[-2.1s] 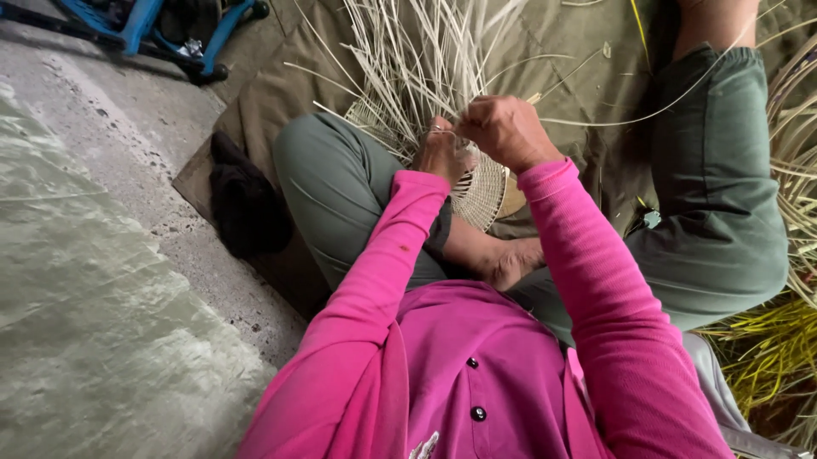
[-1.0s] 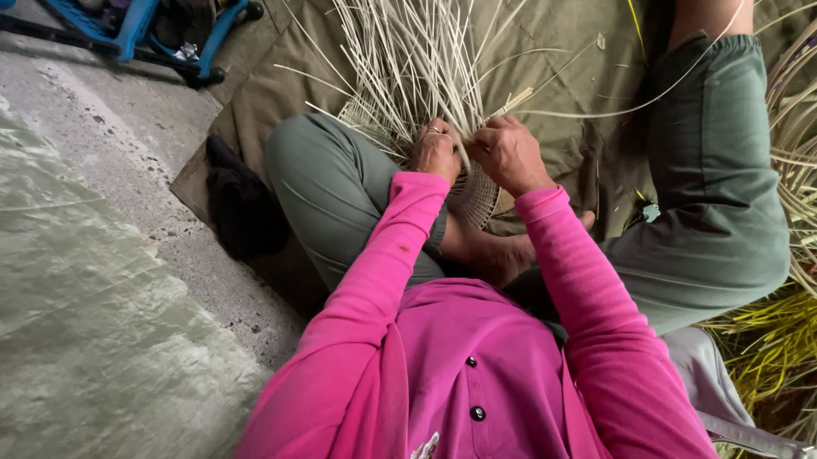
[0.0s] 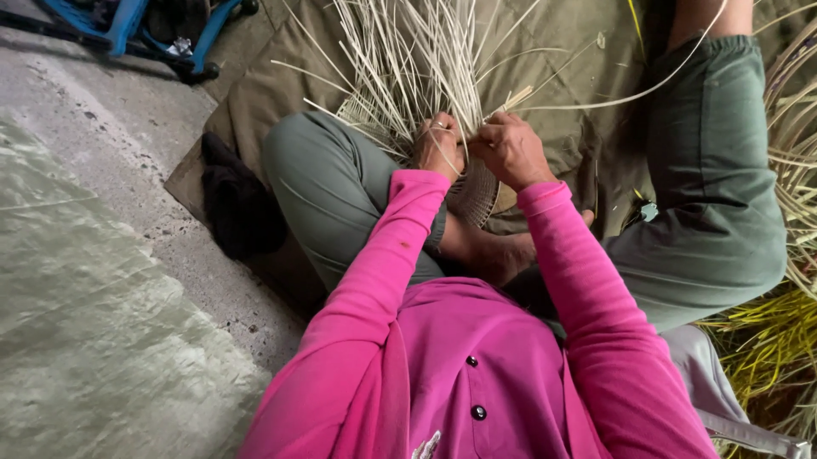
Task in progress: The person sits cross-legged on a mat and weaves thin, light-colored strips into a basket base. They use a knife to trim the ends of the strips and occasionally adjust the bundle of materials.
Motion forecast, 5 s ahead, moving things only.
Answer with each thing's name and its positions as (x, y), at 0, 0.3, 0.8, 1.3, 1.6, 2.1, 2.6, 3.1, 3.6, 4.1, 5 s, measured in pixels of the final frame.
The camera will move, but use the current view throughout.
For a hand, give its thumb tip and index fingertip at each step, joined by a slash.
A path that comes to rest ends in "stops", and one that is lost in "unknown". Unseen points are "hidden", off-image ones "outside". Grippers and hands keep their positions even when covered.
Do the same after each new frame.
long pale weaving strip: (632, 98) (627, 98) (611, 92) (612, 96) (612, 94) (618, 88) (611, 89) (601, 86) (606, 77) (598, 85) hidden
left hand: (461, 146)/(454, 137) (469, 148)/(468, 150) (463, 148)/(459, 141) (464, 157)/(463, 148) (469, 149)/(462, 142) (465, 155)/(462, 149) (476, 149)/(470, 141) (472, 148)/(468, 145) (475, 152)/(470, 144) (481, 143)/(471, 145) (451, 93)/(456, 108)
right hand: (470, 149)/(480, 149) (475, 155)/(488, 157) (473, 149)/(479, 148) (476, 142)/(488, 140) (478, 147)/(487, 151) (480, 133)/(492, 135) (483, 143)/(493, 142) (481, 147)/(490, 146) (482, 128)/(491, 133) (484, 157)/(497, 160) (478, 94)/(470, 92)

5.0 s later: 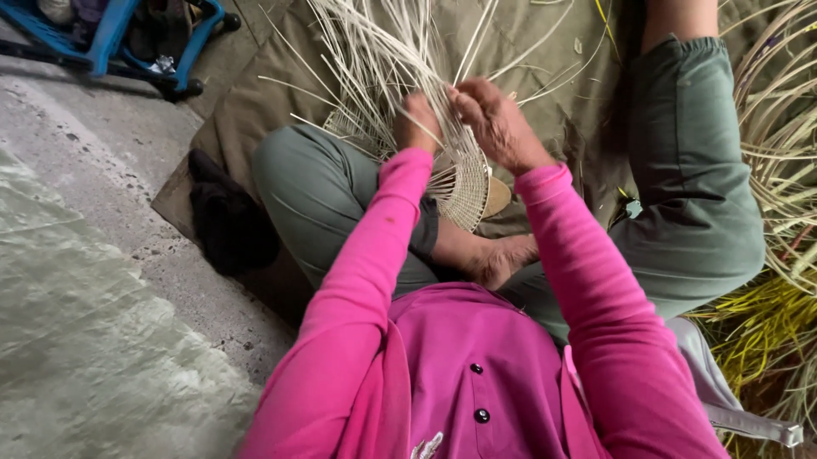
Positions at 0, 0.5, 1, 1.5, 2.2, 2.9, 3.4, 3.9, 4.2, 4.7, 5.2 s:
woven basket base with long pale spokes: (426, 143) (432, 147) (446, 152) (454, 155) (443, 142) (444, 142) (448, 141) (445, 135) (447, 136) (452, 148) (463, 140)
left hand: (434, 97)/(440, 111) (430, 54)/(418, 66) outside/(383, 6) (492, 91)/(504, 98) (471, 129)/(463, 122) (493, 135)/(495, 108) (480, 119)/(485, 100) (494, 134)/(496, 131) (489, 140)/(490, 123) (490, 144)/(493, 125) (489, 121)/(493, 97)
right hand: (460, 96)/(453, 95) (478, 231)/(464, 229) (545, 298)/(526, 297) (626, 292)/(641, 314) (496, 148)/(493, 146) (497, 141)/(500, 126) (559, 119)/(570, 110) (651, 112)/(654, 109) (614, 183)/(608, 185) (587, 215)/(580, 207) (722, 243)/(710, 247)

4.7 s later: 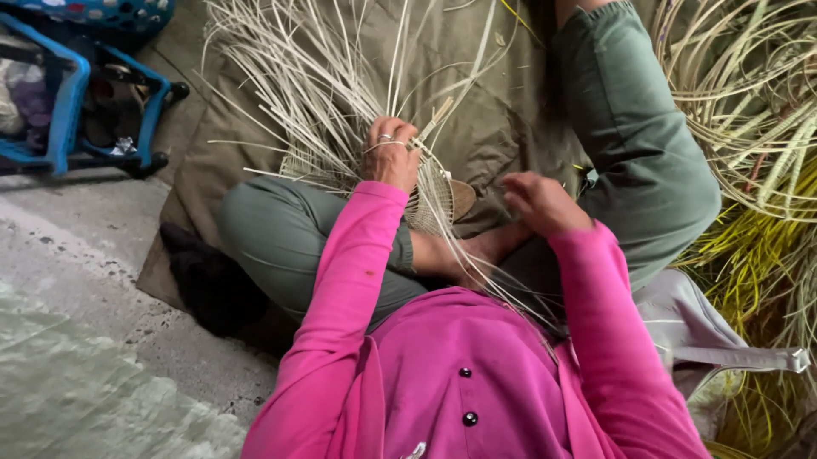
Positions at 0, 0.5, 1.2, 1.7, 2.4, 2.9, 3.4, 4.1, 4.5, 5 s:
woven basket base with long pale spokes: (383, 161) (388, 152) (381, 157) (366, 151) stops
black-handled folding knife: hidden hidden hidden (454, 149) (443, 167) (414, 152) (435, 150) (466, 146) (482, 139) (476, 155)
left hand: (417, 149)/(413, 131) (406, 129)/(400, 106) (386, 130)/(380, 114) (392, 157)/(422, 156) (435, 183)/(429, 171) (417, 167)/(416, 159) (442, 165)/(429, 148) (458, 180)/(467, 220) (472, 186)/(453, 209) (451, 202)/(437, 205)
right hand: (517, 195)/(512, 188) (646, 191)/(638, 197) (727, 207)/(745, 196) (473, 140)/(474, 124) (447, 170)/(446, 175) (457, 156)/(455, 160) (462, 117)/(451, 124) (488, 111)/(458, 128) (496, 115)/(487, 97) (484, 123)/(479, 121)

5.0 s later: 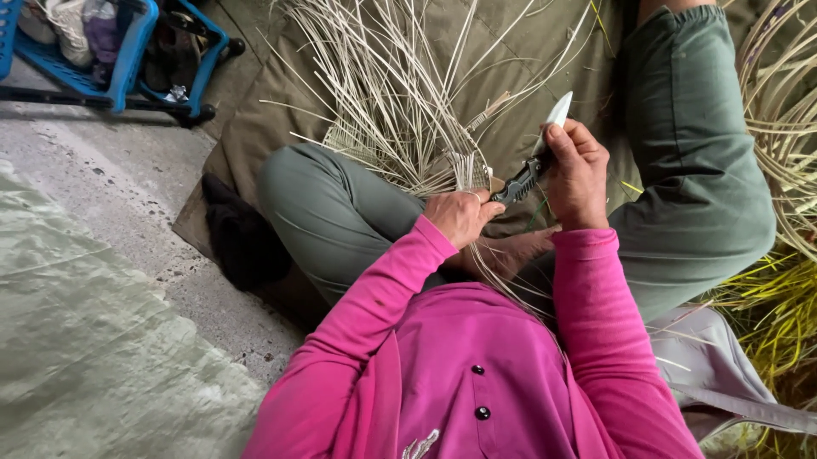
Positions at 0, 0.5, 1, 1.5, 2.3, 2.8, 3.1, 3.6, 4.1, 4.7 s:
black-handled folding knife: (536, 162) (543, 148) (517, 162) (519, 168) (514, 169) (508, 167) (508, 167) (509, 168) (541, 137) (542, 137)
long pale weaving strip: (564, 54) (564, 54) (564, 54) (564, 54) (564, 54) (564, 54) (564, 54) (564, 54) (564, 54) (537, 73)
left hand: (500, 205)/(484, 206) (514, 205)/(510, 201) (461, 132)/(461, 121) (469, 130)/(462, 116) (456, 125)/(460, 122) (455, 127)/(462, 122) (457, 127)/(463, 122) (459, 128)/(463, 121) (478, 143)/(464, 127) (472, 135)/(462, 125)
right hand: (552, 131)/(547, 127) (557, 131)/(550, 115) (503, 165)/(498, 146) (496, 175)/(492, 152) (493, 176)/(490, 150) (488, 175)/(484, 149) (487, 174)/(484, 149) (489, 176)/(486, 153) (520, 136)/(516, 127) (486, 135)/(484, 143)

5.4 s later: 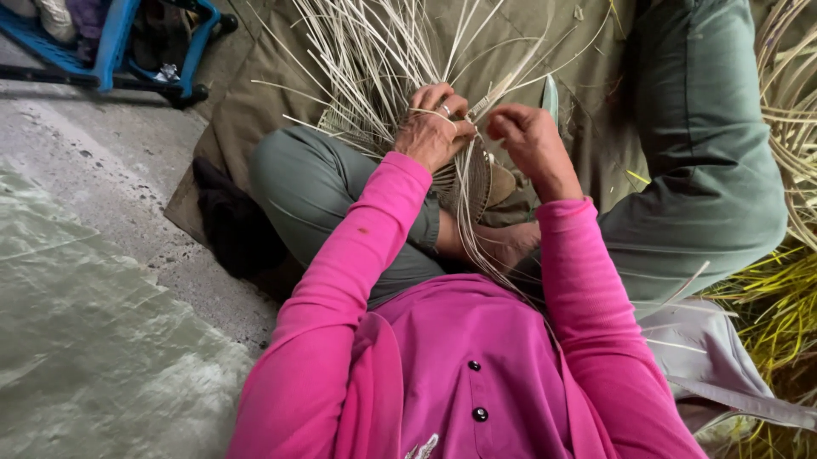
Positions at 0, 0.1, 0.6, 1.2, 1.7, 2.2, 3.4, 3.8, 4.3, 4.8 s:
long pale weaving strip: (536, 51) (531, 60) (563, 66) (556, 65) (566, 48) (561, 49) (554, 42) (552, 42) (476, 62) (398, 124)
left hand: (470, 139)/(468, 134) (471, 139)/(471, 133) (466, 121)/(463, 122) (469, 133)/(468, 130) (464, 129)/(474, 119) (463, 134)/(459, 140) (462, 134)/(466, 129) (480, 139)/(478, 124) (464, 128)/(469, 111) (466, 144)/(464, 133)
right hand: (488, 123)/(476, 126) (485, 130)/(479, 133) (477, 132)/(479, 136) (475, 128)/(476, 126) (559, 96)/(580, 109) (478, 133)/(471, 128) (476, 128)/(479, 120) (550, 83)/(572, 80) (448, 120)/(461, 90) (483, 130)/(474, 119)

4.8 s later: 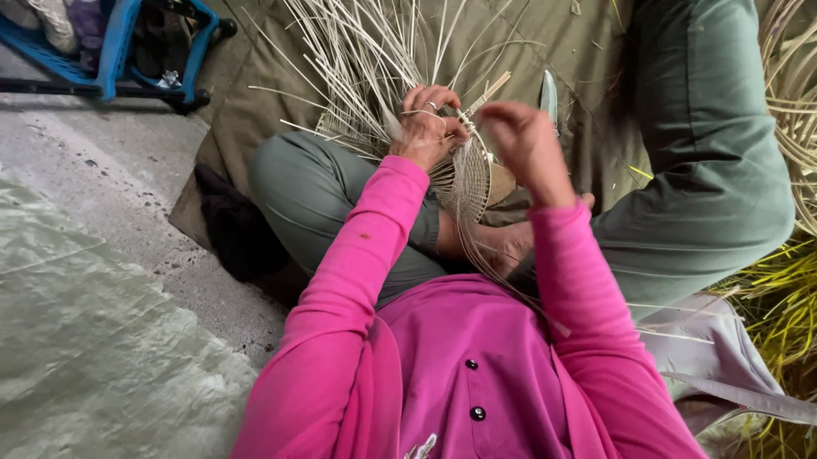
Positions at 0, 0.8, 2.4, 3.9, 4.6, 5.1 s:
long pale weaving strip: (393, 125) (391, 141) (521, 44) (451, 136) (426, 134) (396, 127)
left hand: (463, 143)/(461, 132) (462, 142)/(458, 137) (472, 135)/(470, 146) (436, 153)/(442, 151) (382, 138)/(388, 153) (324, 134)/(325, 123)
right hand: (478, 130)/(468, 119) (472, 136)/(469, 131) (406, 189)/(393, 178) (463, 125)/(462, 125) (461, 122)/(462, 124) (465, 127)/(466, 130)

